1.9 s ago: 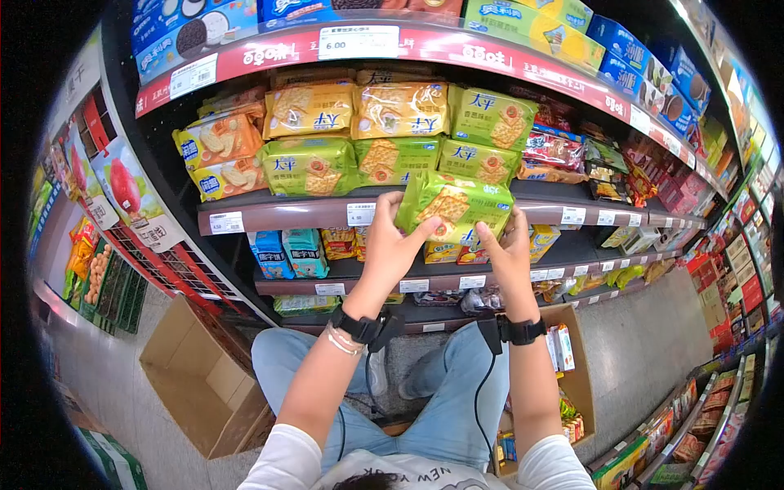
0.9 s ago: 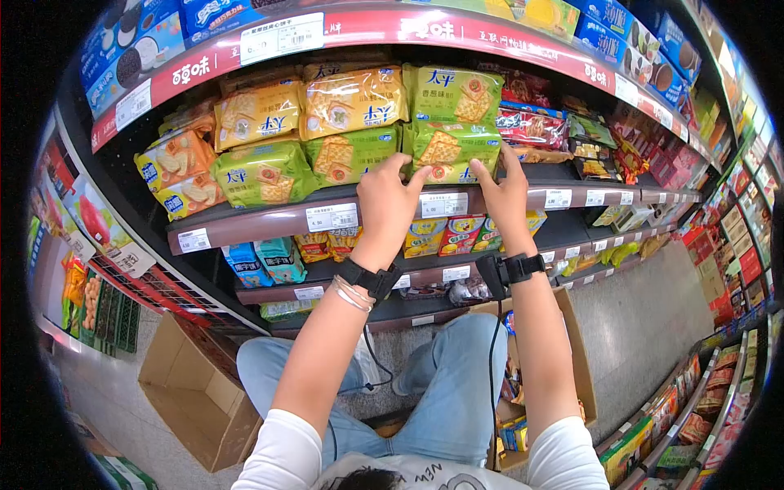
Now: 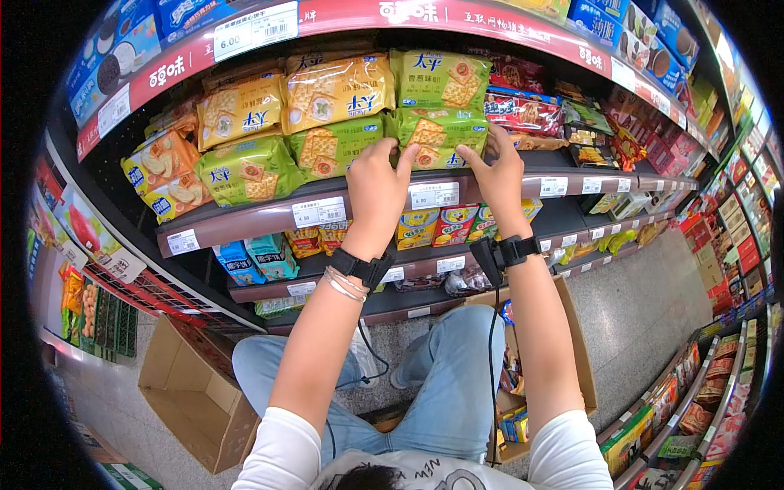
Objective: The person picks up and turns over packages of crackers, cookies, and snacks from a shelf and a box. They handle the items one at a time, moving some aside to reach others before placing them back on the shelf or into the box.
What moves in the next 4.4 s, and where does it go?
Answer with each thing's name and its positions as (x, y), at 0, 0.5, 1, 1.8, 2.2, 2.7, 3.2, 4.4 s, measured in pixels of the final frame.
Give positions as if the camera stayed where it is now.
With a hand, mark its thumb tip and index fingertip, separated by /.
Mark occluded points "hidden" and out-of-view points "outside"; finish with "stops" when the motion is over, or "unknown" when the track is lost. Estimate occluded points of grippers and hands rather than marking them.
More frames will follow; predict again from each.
light blue cookie pack: hidden hidden hidden (497, 359) (497, 359) (497, 359) (492, 357) (529, 349)
left hand: (415, 148)/(393, 148) (414, 150)/(394, 156) (413, 152)/(391, 158) (545, 304)/(540, 302) (514, 339)/(511, 339) (519, 339)/(515, 340) (527, 342)/(522, 342) (514, 316)/(508, 325)
right hand: (463, 148)/(483, 126) (458, 151)/(476, 135) (459, 157)/(476, 141) (552, 317)/(554, 313) (510, 372)/(514, 372) (508, 377)/(502, 381) (506, 378)/(499, 377) (548, 371)/(546, 365)

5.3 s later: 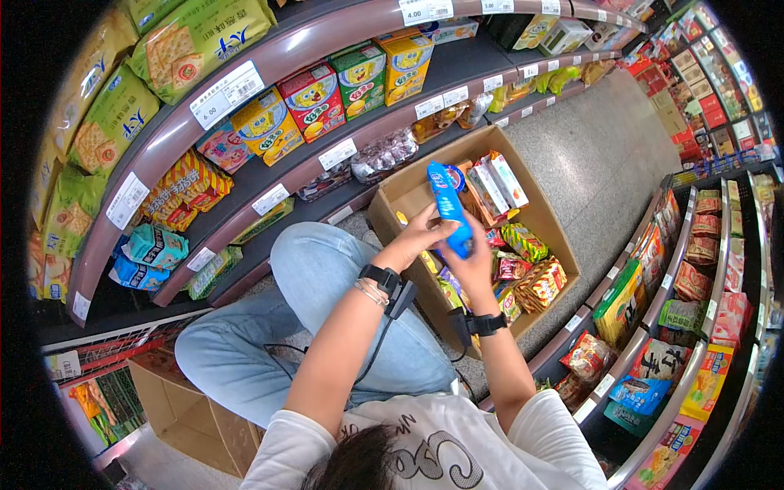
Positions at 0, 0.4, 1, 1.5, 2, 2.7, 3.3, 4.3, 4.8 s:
light blue cookie pack: (450, 209) (439, 210) (466, 224) (450, 225) (411, 223) (452, 204) (422, 95) outside outside
left hand: (456, 223)/(453, 206) (438, 212)/(444, 199) (453, 233)/(460, 212) (452, 226)/(453, 218) (413, 205)/(421, 203) (389, 191)/(396, 183) (336, 106)/(314, 98) (340, 0)/outside (418, 132)/(412, 118)
right hand: (444, 243)/(465, 216) (444, 242)/(448, 221) (472, 224)/(481, 209) (459, 227)/(468, 210) (427, 285)/(432, 232) (502, 221)/(512, 208) (507, 107)/(512, 96) outside (461, 113)/(467, 108)

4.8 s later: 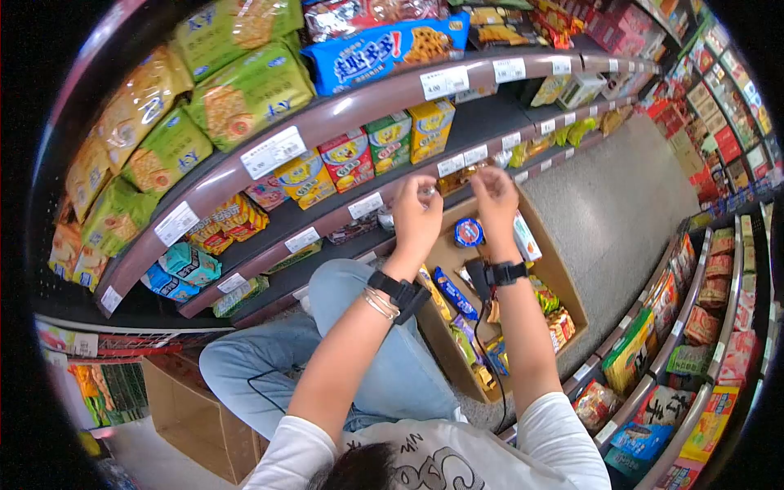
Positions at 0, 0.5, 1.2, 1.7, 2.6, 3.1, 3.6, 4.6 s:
dark blue cookie pack: (454, 294) (454, 294) (453, 297) (476, 285) (487, 290) (471, 304) (468, 269) (473, 267)
left hand: (435, 195)/(430, 183) (452, 262)/(450, 258) (476, 268)/(473, 264) (471, 266)/(468, 263) (457, 265)/(456, 267) (474, 305)/(477, 290) (452, 252)/(455, 245) (433, 240)/(434, 229)
right hand: (474, 178)/(480, 173) (462, 298)/(470, 298) (472, 307)/(467, 312) (485, 302)/(486, 303) (526, 296)/(526, 287) (486, 291)/(496, 269) (488, 299)/(499, 283) (497, 294)/(509, 276)

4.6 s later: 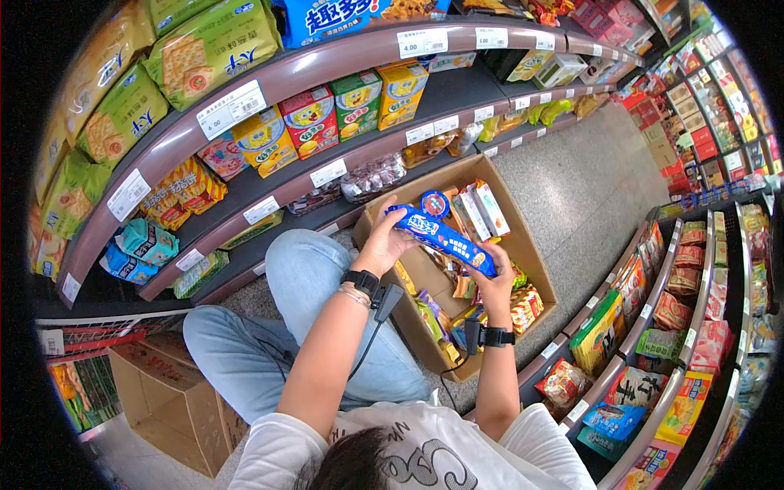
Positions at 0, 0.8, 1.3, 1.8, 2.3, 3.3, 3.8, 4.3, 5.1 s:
dark blue cookie pack: (442, 239) (434, 235) (442, 236) (467, 201) outside outside outside outside outside
yellow cookie pack: (405, 278) (405, 278) (405, 278) (405, 278) (405, 278) (405, 278) (405, 278) (405, 278) (392, 260)
left hand: (400, 209)/(401, 198) (391, 213)/(395, 192) (400, 208)/(402, 208) (424, 191)/(415, 181) outside outside outside (435, 117)/(426, 100) (439, 222)/(435, 215)
right hand: (467, 268)/(480, 249) (476, 261)/(484, 244) (499, 253)/(488, 245) (508, 221)/(513, 210) outside outside outside (494, 142)/(498, 143) (402, 281)/(410, 276)

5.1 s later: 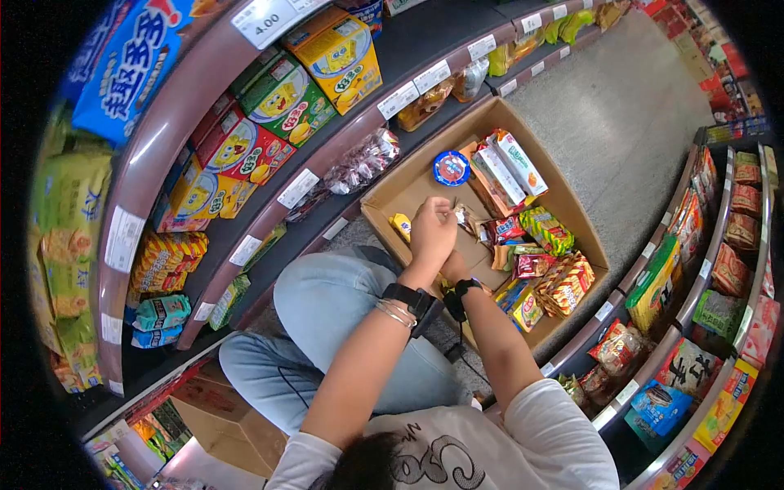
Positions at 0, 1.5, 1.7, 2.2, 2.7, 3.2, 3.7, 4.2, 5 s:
yellow cookie pack: (414, 243) (483, 254) (471, 267) (452, 289) (445, 298) (434, 319) (429, 334) (444, 294) (463, 263)
left hand: (449, 211)/(443, 202) (444, 210)/(432, 205) (422, 212)/(416, 210) (417, 227)/(428, 238) (406, 222)/(416, 228) (433, 246)/(432, 242) (453, 277)/(449, 258) (447, 254)/(438, 219) (436, 256)/(441, 237)
right hand: (430, 264)/(439, 255) (531, 261)/(525, 253) (535, 265)/(521, 258) (534, 267)/(507, 262) (511, 288)/(490, 273) (458, 315)/(451, 289) (430, 327)/(423, 308) (448, 268)/(448, 254) (551, 231)/(533, 214)

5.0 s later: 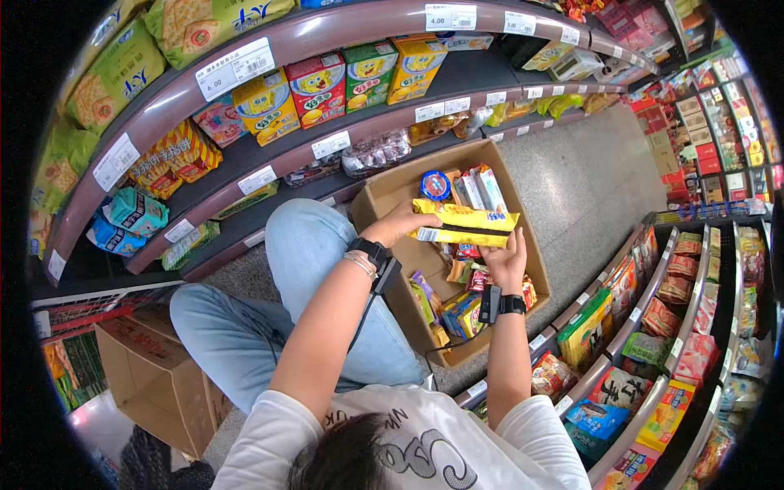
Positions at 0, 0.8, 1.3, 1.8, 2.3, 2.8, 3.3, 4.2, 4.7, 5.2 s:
yellow cookie pack: (466, 224) (470, 216) (486, 204) (445, 144) outside hidden outside hidden hidden hidden
left hand: (441, 221)/(442, 213) (428, 189)/(430, 180) (432, 182)/(423, 172) (429, 140)/(412, 115) outside unknown
right hand: (521, 229)/(506, 221) (530, 252)/(522, 211) (449, 216)/(472, 190) (461, 177)/(497, 115) outside outside outside outside (477, 197)/(477, 194) (462, 269)/(459, 272)

